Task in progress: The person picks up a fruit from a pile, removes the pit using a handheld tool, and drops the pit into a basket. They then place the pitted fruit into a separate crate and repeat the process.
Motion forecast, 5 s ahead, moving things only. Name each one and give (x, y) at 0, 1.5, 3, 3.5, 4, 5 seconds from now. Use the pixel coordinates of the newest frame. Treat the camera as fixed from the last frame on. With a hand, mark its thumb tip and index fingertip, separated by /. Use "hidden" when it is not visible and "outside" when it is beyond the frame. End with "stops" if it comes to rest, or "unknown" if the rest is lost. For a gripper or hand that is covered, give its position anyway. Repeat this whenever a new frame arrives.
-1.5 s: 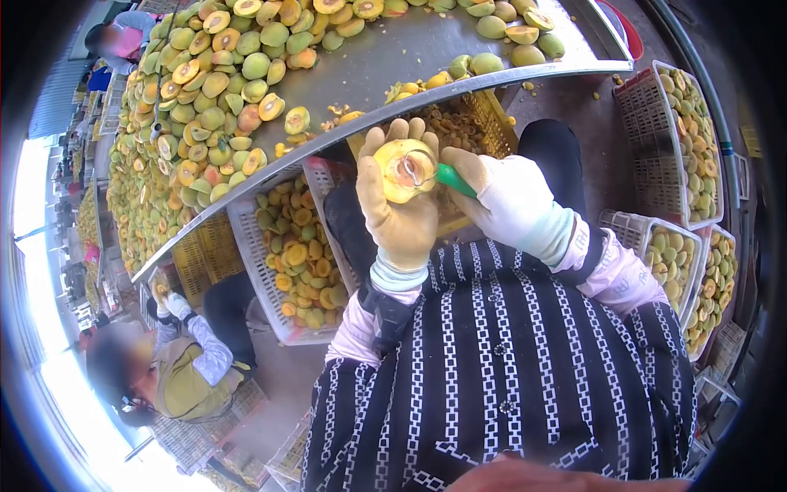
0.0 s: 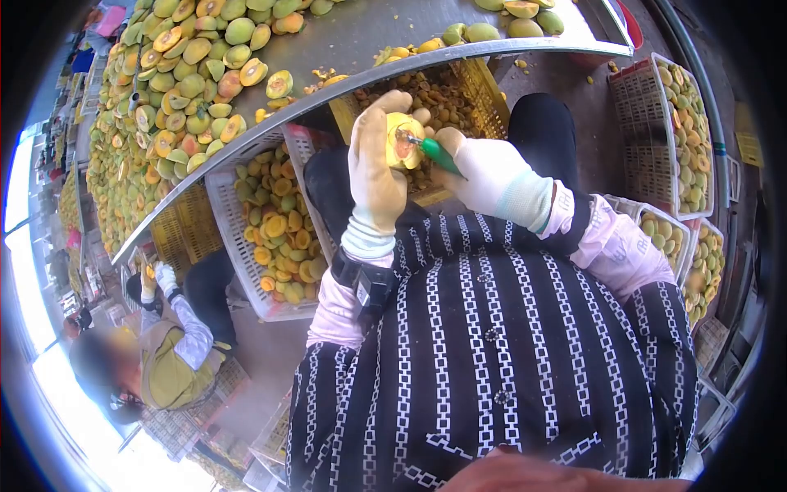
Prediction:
green-handled pitting tool: (435, 153) (444, 185) (434, 143) (403, 150) (463, 70) (453, 2)
yellow peach half: (402, 140) (392, 166) (297, 193) (361, 187) (292, 238) hidden
left hand: (366, 111)/(398, 101) (371, 132)/(408, 128) (263, 206)/(283, 166) (358, 183)/(357, 149) (289, 235)/(284, 217) (270, 82)/(287, 66)
right hand: (440, 173)/(446, 145) (443, 217)/(445, 220) (432, 161)/(430, 143) (417, 159)/(382, 124) (458, 83)/(452, 51) (449, 13)/outside

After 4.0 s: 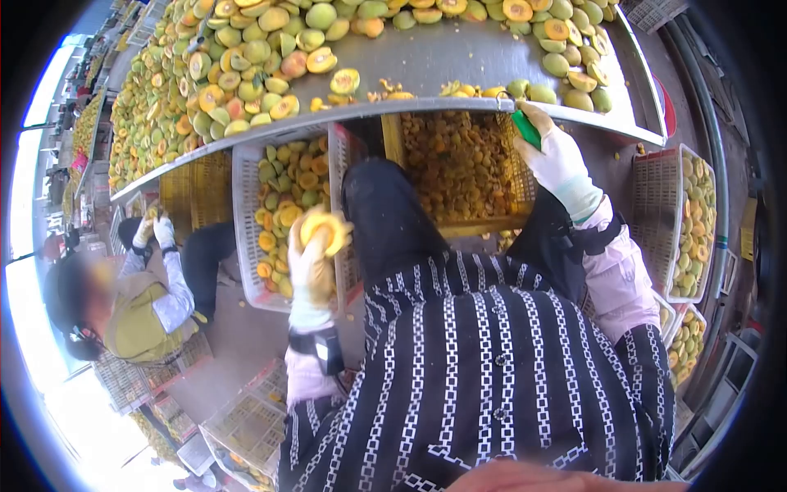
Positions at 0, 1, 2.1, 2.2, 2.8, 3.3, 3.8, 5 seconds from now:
green-handled pitting tool: (525, 127) (529, 61) (506, 202) (502, 201) (480, 216) (466, 208) (456, 196) hidden
small yellow-green peach half: (344, 81) (367, 89) (461, 176) (462, 177) (448, 184) (440, 174) (432, 169) (426, 157)
left hand: (323, 228)/(319, 209) (349, 77)/(369, 67) (443, 150)/(471, 143) (437, 148)/(475, 143) (427, 137)/(469, 163) (412, 150)/(445, 150) (405, 144)/(437, 146) (398, 132)/(432, 132)
right hand: (518, 137)/(520, 107) (524, 70)/(527, 53) (506, 229)/(498, 175) (501, 229)/(495, 174) (484, 232)/(468, 187) (463, 230)/(450, 183) (460, 223)/(445, 181) (511, 191)/(500, 155)

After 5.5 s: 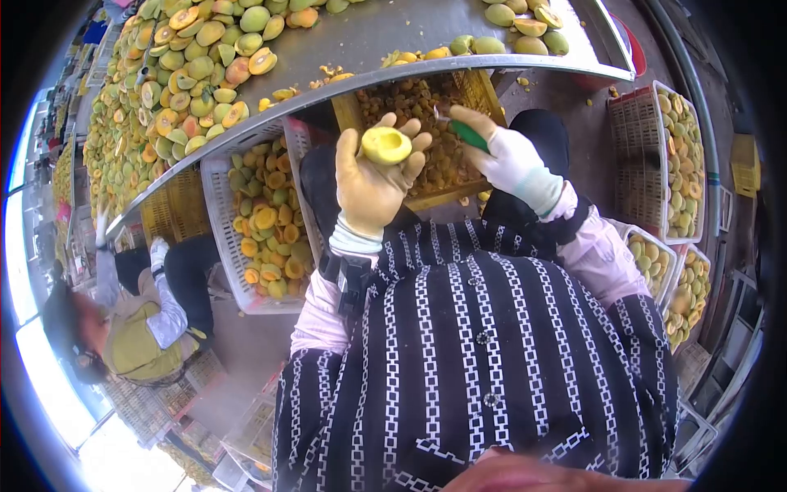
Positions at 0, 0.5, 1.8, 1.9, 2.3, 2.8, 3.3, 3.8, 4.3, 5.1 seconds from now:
green-handled pitting tool: (467, 133) (446, 163) (432, 190) (434, 179) (434, 183) (433, 191) (438, 182) (459, 24) (449, 11) (471, 88)
small yellow-green peach half: (386, 145) (398, 156) (401, 159) (399, 158) (406, 165) (402, 165) (376, 156) hidden hidden hidden
orange-yellow peach half: (262, 61) (262, 61) (262, 61) (262, 61) (262, 61) (262, 61) (262, 61) (262, 61) (268, 49) (425, 113)
left hand: (344, 129)/(391, 115) (356, 131)/(409, 123) (362, 133)/(416, 129) (363, 133)/(417, 127) (374, 135)/(425, 140) (373, 134)/(422, 139) (348, 133)/(382, 130) (232, 193)/(222, 188) (273, 50)/(245, 48) (389, 100)/(426, 78)
right hand: (469, 154)/(456, 122) (454, 180)/(435, 145) (435, 209)/(415, 165) (431, 202)/(415, 156) (442, 208)/(424, 164) (436, 207)/(417, 173) (443, 203)/(428, 171) (452, 38)/(454, 14) (444, 23)/outside (462, 114)/(453, 87)

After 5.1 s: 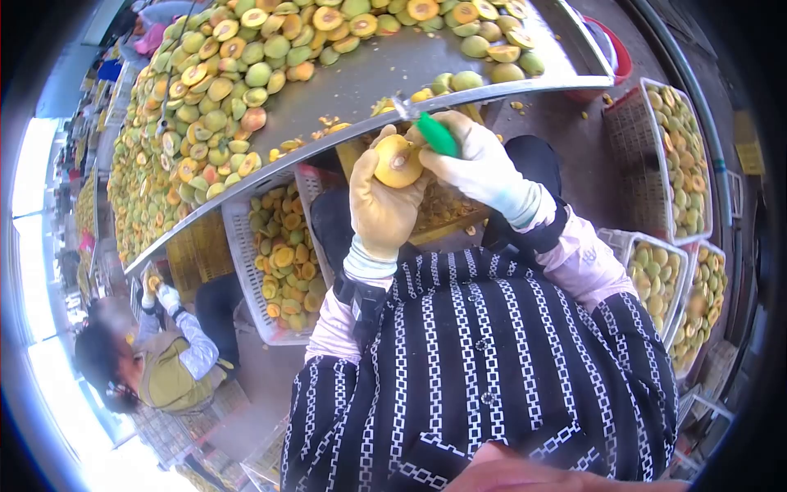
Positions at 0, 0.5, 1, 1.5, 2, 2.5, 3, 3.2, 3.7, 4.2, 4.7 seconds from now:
green-handled pitting tool: (434, 133) (433, 150) (410, 160) (433, 193) (440, 172) (411, 186) (403, 196) (399, 202) (389, 190) (386, 204) (378, 203)
orange-yellow peach half: (397, 161) (427, 184) (415, 189) (393, 152) (381, 159) (374, 168) (366, 175) (362, 180) (360, 173) (357, 185) (356, 180)
left hand: (364, 154)/(395, 129) (410, 173)/(421, 145) (390, 163)/(407, 138) (366, 155)/(377, 122) (336, 156)/(362, 122) (326, 165)/(358, 129) (322, 174)/(348, 142) (314, 172)/(349, 143) (333, 164)/(343, 143) (326, 163)/(359, 157) (318, 164)/(351, 149)
right hand: (427, 158)/(420, 134) (436, 172)/(425, 141) (417, 182)/(413, 162) (427, 206)/(409, 177) (446, 191)/(432, 145) (423, 203)/(398, 164) (411, 213)/(376, 164) (405, 219)/(370, 170) (387, 208)/(386, 177) (396, 230)/(402, 208) (381, 234)/(393, 231)

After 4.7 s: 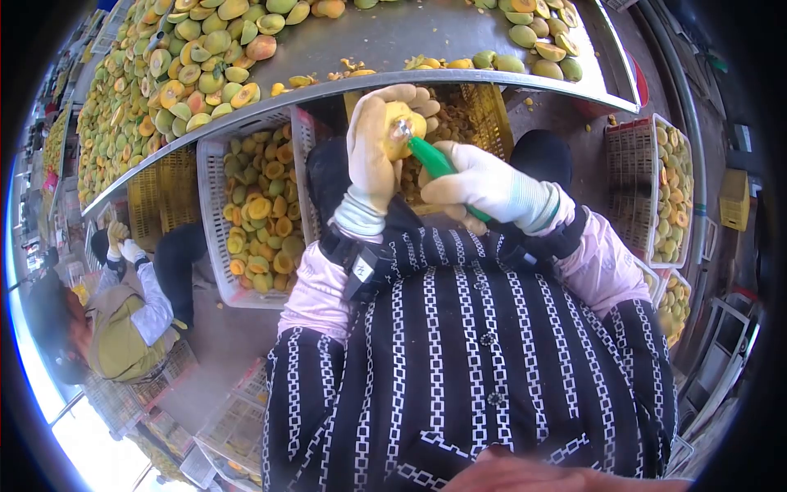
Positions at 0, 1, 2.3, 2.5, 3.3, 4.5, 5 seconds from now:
green-handled pitting tool: (432, 160) (429, 170) (530, 84) (531, 82) (472, 165) (509, 32) (507, 60)
orange-yellow peach half: (402, 129) (408, 134) (269, 207) hidden hidden hidden hidden
yellow peach piece: hidden hidden hidden (255, 256) (451, 147) hidden hidden
yellow-green peach half: hidden hidden hidden hidden hidden (282, 29) (385, 69)
left hand: (369, 98)/(406, 93) (376, 108)/(402, 99) (243, 207)/(259, 192) (264, 244)/(256, 241) (458, 149)/(452, 130) (292, 37)/(274, 21) (354, 55)/(392, 44)
right hand: (431, 195)/(440, 196) (426, 203)/(427, 204) (527, 93)/(539, 89) (524, 95)/(537, 89) (482, 174)/(485, 165) (499, 37)/(507, 23) (499, 78)/(504, 42)

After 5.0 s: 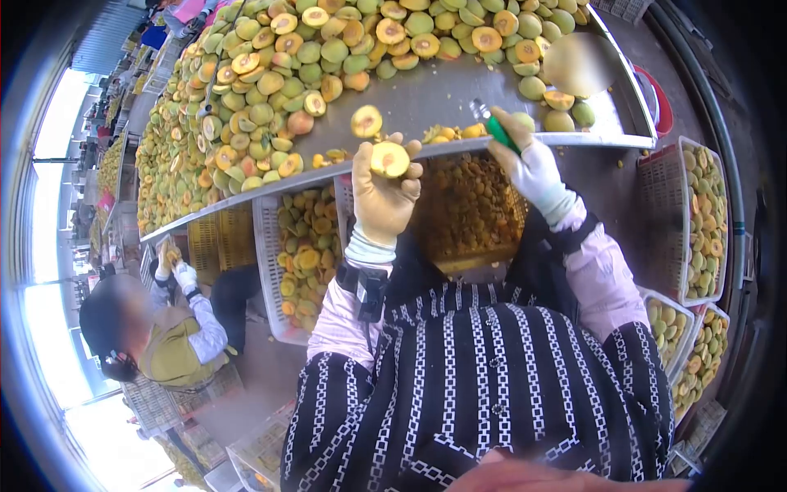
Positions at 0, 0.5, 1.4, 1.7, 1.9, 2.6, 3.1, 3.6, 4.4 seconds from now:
green-handled pitting tool: (499, 132) (477, 247) (448, 258) (447, 253) (472, 250) (482, 191) (491, 201) (505, 180) (473, 204)
yellow-green peach half: (389, 160) (446, 218) (418, 216) (415, 218) (409, 206) (453, 207) (473, 215) (294, 261) hidden
left hand: (362, 151)/(393, 136) (409, 202)/(449, 176) (383, 192)/(427, 196) (378, 192)/(429, 196) (372, 183)/(420, 178) (452, 211)/(451, 185) (474, 223)/(474, 192) (302, 248)/(281, 241) (363, 116)/(369, 105)
right hand: (494, 150)/(495, 113) (482, 263)/(471, 222) (445, 281)/(429, 233) (454, 269)/(429, 236) (489, 244)/(449, 224) (466, 210)/(472, 176) (485, 214)/(488, 186) (491, 198)/(494, 176) (473, 223)/(470, 189)

